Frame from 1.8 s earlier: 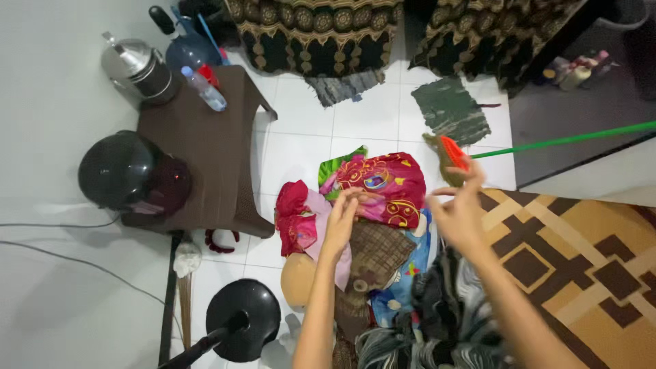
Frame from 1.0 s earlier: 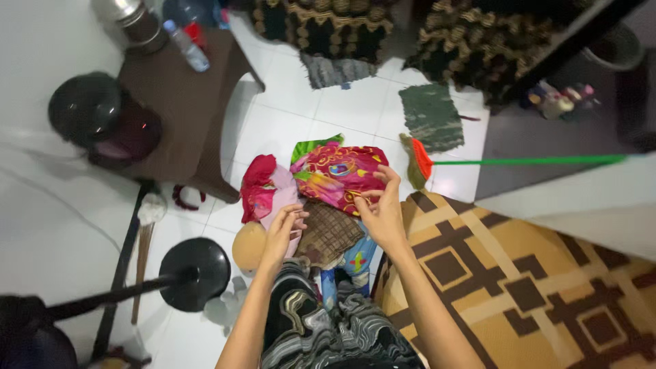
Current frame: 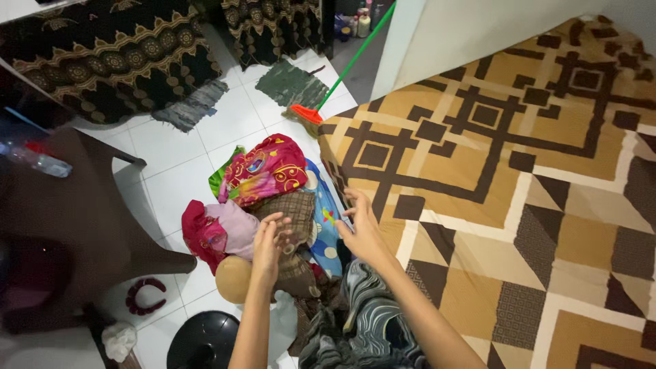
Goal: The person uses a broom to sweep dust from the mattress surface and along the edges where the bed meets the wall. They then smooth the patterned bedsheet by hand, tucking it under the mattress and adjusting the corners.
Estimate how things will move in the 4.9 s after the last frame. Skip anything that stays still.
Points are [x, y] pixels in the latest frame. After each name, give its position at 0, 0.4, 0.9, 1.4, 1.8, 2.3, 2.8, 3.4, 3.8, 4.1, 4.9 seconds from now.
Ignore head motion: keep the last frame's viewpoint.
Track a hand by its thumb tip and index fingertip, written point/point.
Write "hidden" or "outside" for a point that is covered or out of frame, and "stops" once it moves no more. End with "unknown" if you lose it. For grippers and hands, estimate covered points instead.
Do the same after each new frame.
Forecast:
mattress with brown geometric-patterned sheet: [543, 236] [543, 236] [543, 236] [543, 236] [543, 236] [543, 236] [543, 236] [543, 236] [543, 236] outside outside
left hand: [271, 223]/[279, 217] [284, 241]/[291, 233] [384, 321]/[386, 309] outside outside outside outside outside outside outside outside
right hand: [337, 221]/[349, 189] [374, 252]/[390, 221] [512, 331]/[524, 299] outside outside outside outside outside outside outside outside

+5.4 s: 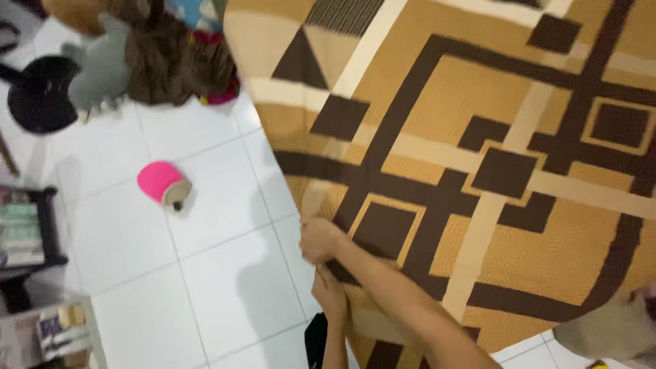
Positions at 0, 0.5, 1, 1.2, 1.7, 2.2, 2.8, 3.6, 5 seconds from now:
mattress with brown geometric-patterned sheet: [451, 67] [484, 37] [403, 2] [403, 2] [403, 2] [403, 2] [403, 2] outside outside
left hand: [318, 259]/[323, 255] [333, 278]/[339, 276] [340, 271]/[310, 271] [364, 262]/[330, 251] [581, 269]/[570, 238] [638, 210]/[631, 191] outside [650, 183]/[646, 173] outside
right hand: [307, 255]/[318, 250] [323, 269]/[333, 266] [369, 277]/[369, 248] [499, 289]/[517, 267] outside outside outside outside outside

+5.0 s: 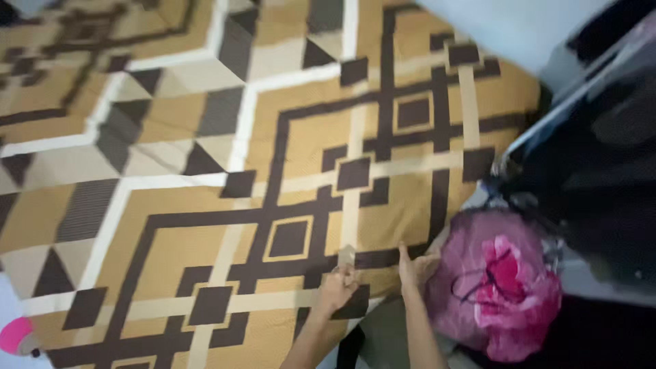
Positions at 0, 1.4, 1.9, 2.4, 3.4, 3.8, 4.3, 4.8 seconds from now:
mattress with brown geometric-patterned sheet: [195, 138] [264, 124] stops
left hand: [355, 286]/[350, 269] outside outside outside outside outside outside outside
right hand: [399, 246]/[433, 248] outside outside outside outside outside outside outside

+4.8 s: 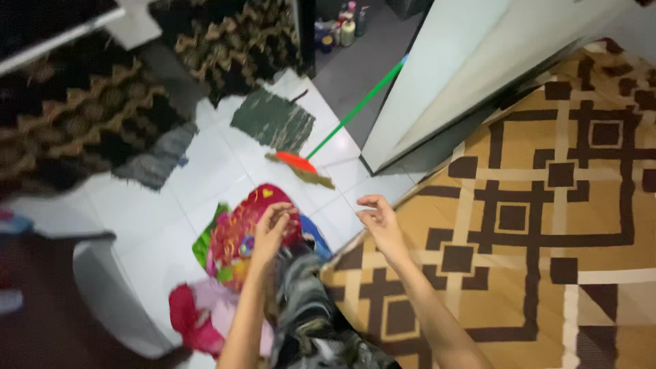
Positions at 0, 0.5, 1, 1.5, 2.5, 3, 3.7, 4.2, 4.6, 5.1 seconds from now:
broom with green handle and orange head: [346, 120] [346, 120] [348, 123] [305, 136] [393, 162] [356, 141] [329, 136] [339, 131] [442, 117] outside
left hand: [286, 214]/[289, 205] [260, 142]/[264, 137] [262, 138]/[266, 136] [268, 151]/[272, 150] [356, 162]/[348, 149] [331, 144]/[319, 130] [321, 136]/[324, 136] [341, 119]/[344, 120] [436, 105]/[435, 118] outside
right hand: [359, 214]/[361, 203] [348, 128]/[354, 115] [382, 107]/[382, 92] [323, 130]/[328, 128] [487, 174]/[494, 163] [464, 149]/[470, 134] [415, 96]/[416, 78] [466, 71]/[488, 43] [639, 48]/outside outside

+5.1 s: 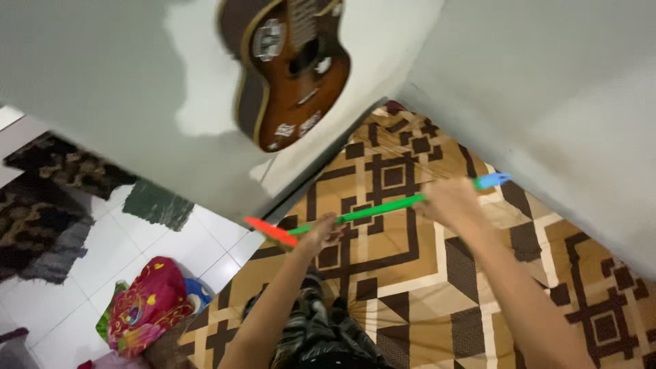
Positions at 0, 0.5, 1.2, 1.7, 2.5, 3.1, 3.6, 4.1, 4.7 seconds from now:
broom with green handle and orange head: [354, 215] [497, 148] [477, 129] [452, 104] [475, 75] [459, 66] [432, 69] [409, 72] [454, 32]
left hand: [332, 216]/[336, 217] [363, 161]/[365, 163] [371, 113]/[371, 116] [391, 119]/[389, 123] [409, 124]/[405, 128] [401, 137]/[396, 141] [400, 135]/[395, 139] [405, 130]/[403, 133] [401, 132]/[397, 135]
right hand: [416, 209]/[435, 208] [569, 173]/[598, 181] [508, 140]/[509, 143] [470, 117]/[470, 120] [498, 82]/[502, 82] [479, 54]/[480, 54] [450, 67]/[450, 67] [416, 67]/[418, 66] [488, 24]/[489, 23]

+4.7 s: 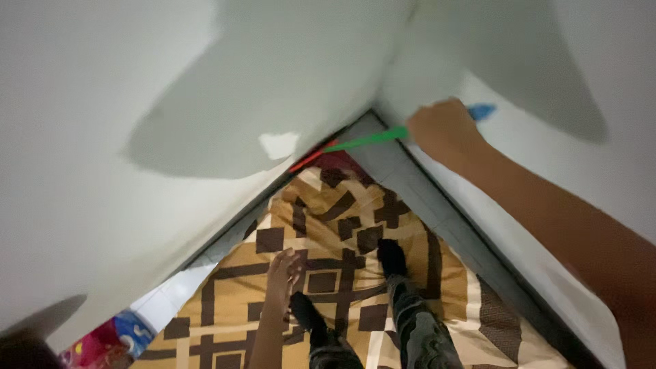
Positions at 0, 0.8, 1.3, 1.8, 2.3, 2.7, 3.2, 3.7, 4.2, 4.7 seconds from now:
broom with green handle and orange head: [364, 140] [447, 217] [370, 127] [365, 136] [313, 206] [257, 242] [247, 239] [240, 238] [184, 260] [145, 309]
left hand: [290, 255]/[292, 249] [298, 226]/[301, 222] [292, 234]/[296, 228] [294, 260]/[296, 254] [274, 304]/[275, 295] [222, 335]/[224, 328] [181, 366]/[186, 357] outside outside outside
right hand: [427, 136]/[429, 135] [443, 184]/[448, 179] [376, 151]/[378, 137] [361, 160]/[352, 142] [325, 211]/[321, 202] [298, 241]/[299, 242] [290, 239]/[292, 236] [273, 234]/[279, 226] [185, 272]/[197, 266] [155, 322]/[163, 318]

